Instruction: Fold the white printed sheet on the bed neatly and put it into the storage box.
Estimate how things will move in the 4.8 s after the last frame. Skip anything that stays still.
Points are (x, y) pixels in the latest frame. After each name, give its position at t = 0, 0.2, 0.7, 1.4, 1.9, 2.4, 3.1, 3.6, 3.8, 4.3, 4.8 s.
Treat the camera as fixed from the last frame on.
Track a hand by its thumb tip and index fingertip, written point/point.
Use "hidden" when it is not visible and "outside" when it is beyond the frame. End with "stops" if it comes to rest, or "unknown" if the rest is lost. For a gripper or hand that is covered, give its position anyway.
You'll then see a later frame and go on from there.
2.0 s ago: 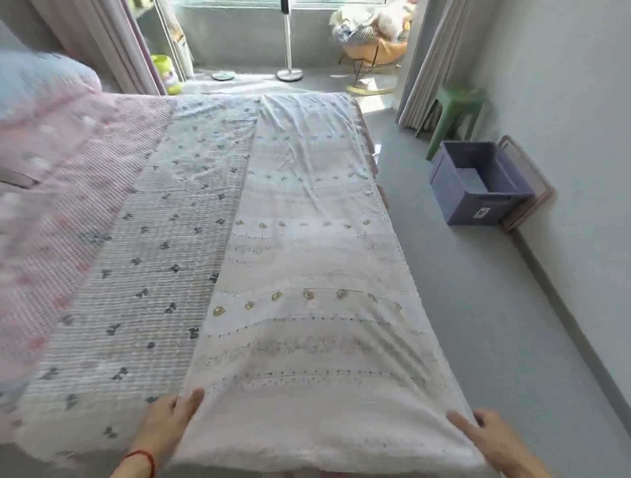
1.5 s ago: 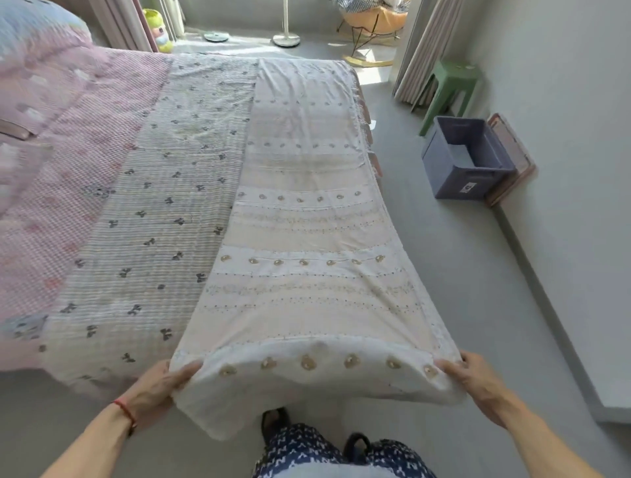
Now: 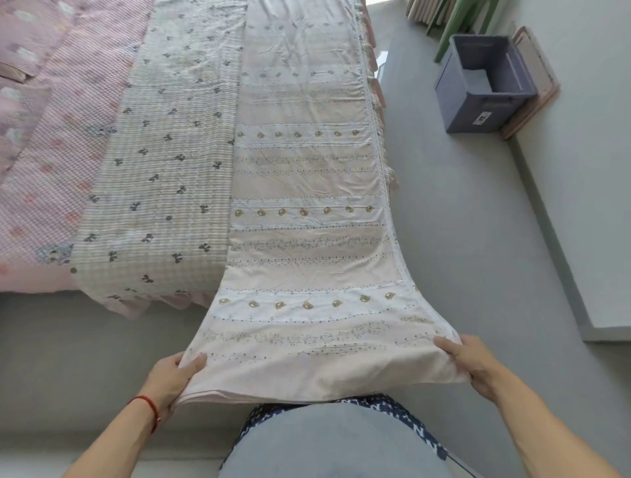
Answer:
white and pale pink bear-print sheet: (308, 202) (309, 201) (300, 186) (308, 181) (309, 195) (309, 202) (310, 195) (307, 172) (305, 170) (303, 156) (311, 131)
left hand: (205, 358)/(204, 360) (198, 346)/(186, 325) (198, 351)/(207, 347) (226, 261)/(232, 256) (231, 246)/(230, 256) (239, 272)/(230, 273) (230, 282)/(224, 294) (212, 276)/(217, 288) (211, 273)/(212, 288) (211, 258)/(218, 255) (213, 189)/(225, 190)
right hand: (432, 342)/(431, 346) (435, 333)/(438, 337) (429, 311)/(428, 312) (388, 248)/(390, 250) (391, 240)/(399, 254) (388, 262)/(400, 272) (399, 287)/(400, 289) (413, 270)/(422, 282) (410, 274)/(411, 282) (413, 249)/(420, 244) (391, 172)/(389, 178)

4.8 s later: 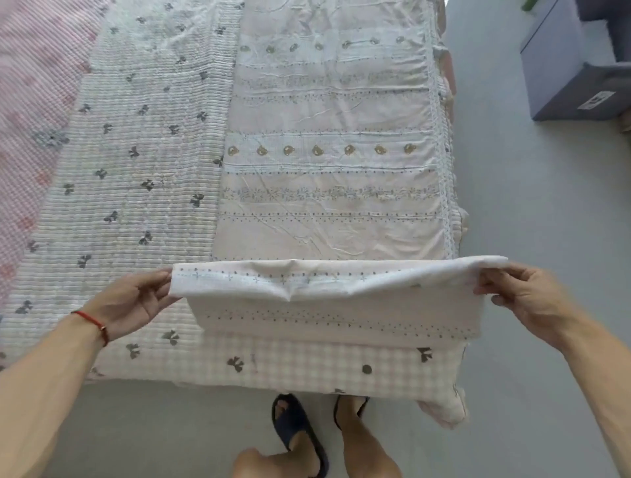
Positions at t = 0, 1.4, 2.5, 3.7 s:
white and pale pink bear-print sheet: (333, 177) (329, 196) (331, 197) (323, 142)
left hand: (166, 277)/(187, 273) (215, 275)/(215, 292) (268, 227)/(263, 204) (192, 272)/(199, 252)
right hand: (483, 266)/(474, 267) (436, 288)/(440, 294) (390, 236)/(408, 211) (465, 252)/(466, 253)

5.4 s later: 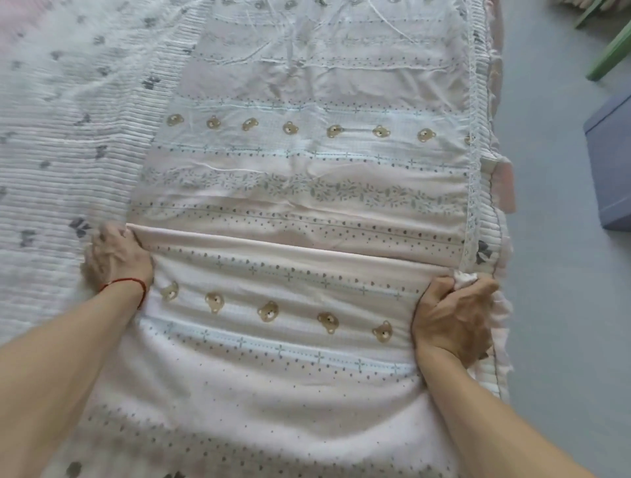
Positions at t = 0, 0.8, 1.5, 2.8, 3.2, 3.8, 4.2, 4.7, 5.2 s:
white and pale pink bear-print sheet: (301, 227) (298, 186) (298, 197) (369, 14) (352, 43) (350, 49) (295, 89) (296, 94) (345, 72)
left hand: (124, 227)/(116, 234) (257, 258)/(216, 234) (263, 303)/(213, 291) (383, 96)/(352, 109) (406, 191)/(389, 248) (310, 163)/(256, 167) (165, 191)/(118, 213) (205, 189)/(149, 219) (285, 180)/(277, 196)
right hand: (453, 277)/(469, 284) (360, 272)/(335, 236) (362, 280)/(334, 239) (411, 67)/(421, 95) (405, 109)/(414, 110) (318, 112)/(279, 91) (281, 130)/(248, 120) (281, 130)/(248, 121) (310, 110)/(275, 104)

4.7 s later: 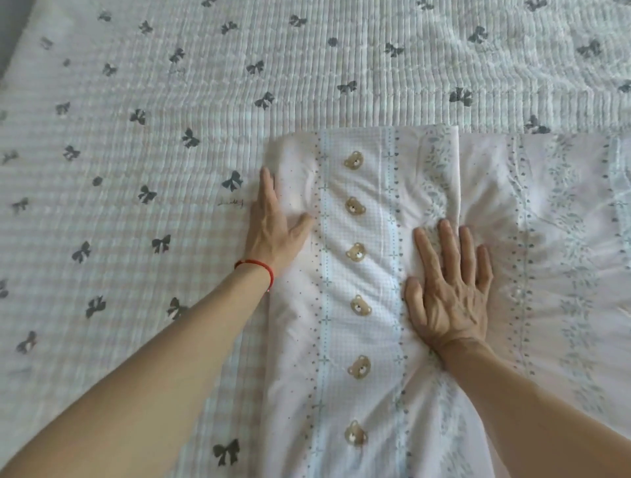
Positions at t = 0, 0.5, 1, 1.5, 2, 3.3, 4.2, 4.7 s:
white and pale pink bear-print sheet: (463, 296) (520, 369) outside outside outside outside outside outside
left hand: (308, 211)/(267, 170) (293, 310)/(290, 297) outside outside/(552, 403) outside (560, 284)/(520, 284) outside outside
right hand: (413, 278)/(423, 232) (434, 319)/(439, 268) outside outside outside (615, 244)/outside outside outside

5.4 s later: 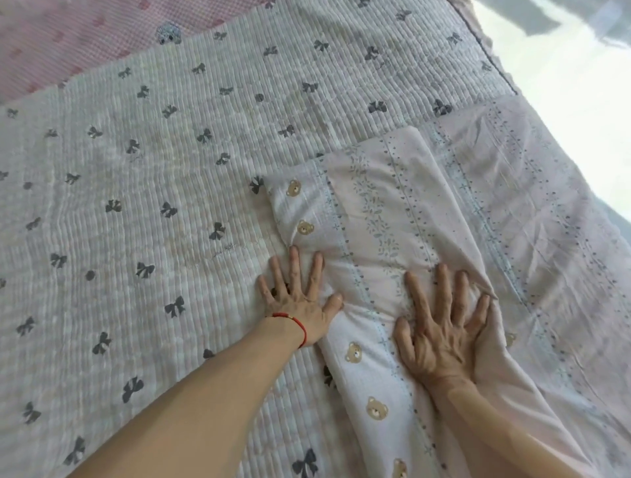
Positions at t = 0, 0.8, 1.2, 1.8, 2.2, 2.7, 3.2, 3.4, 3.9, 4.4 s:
white and pale pink bear-print sheet: (454, 276) (458, 305) (470, 297) hidden hidden hidden hidden hidden (235, 280) (244, 287)
left hand: (339, 290)/(314, 253) (268, 276)/(321, 240) (281, 199)/(320, 202) unknown
right hand: (403, 320)/(412, 277) (340, 452)/(325, 408) outside unknown

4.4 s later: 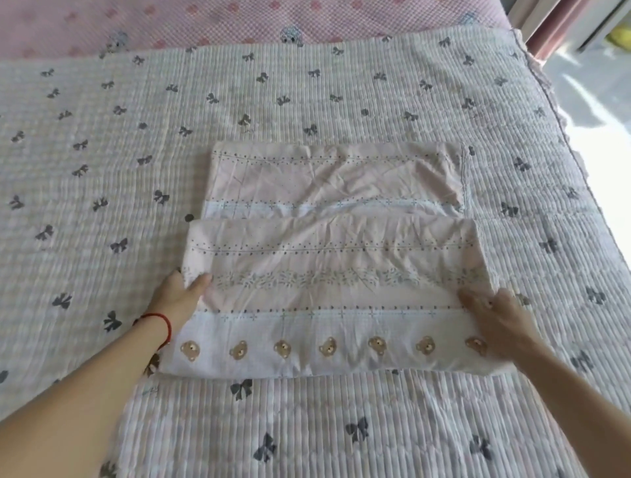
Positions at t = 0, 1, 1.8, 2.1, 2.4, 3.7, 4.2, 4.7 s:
white and pale pink bear-print sheet: (335, 264) (334, 258) (337, 243) (338, 221) (339, 243) (337, 229) (334, 197) (332, 170)
left hand: (209, 269)/(201, 275) (353, 266)/(346, 236) (226, 152)/(201, 146) (218, 120)/(222, 112) (225, 201)/(232, 194) (231, 149)/(229, 144) unknown
right hand: (461, 292)/(482, 307) (417, 256)/(433, 228) (443, 149)/(446, 159) (475, 102)/(472, 105) (434, 160)/(454, 192) (417, 139)/(424, 146) unknown

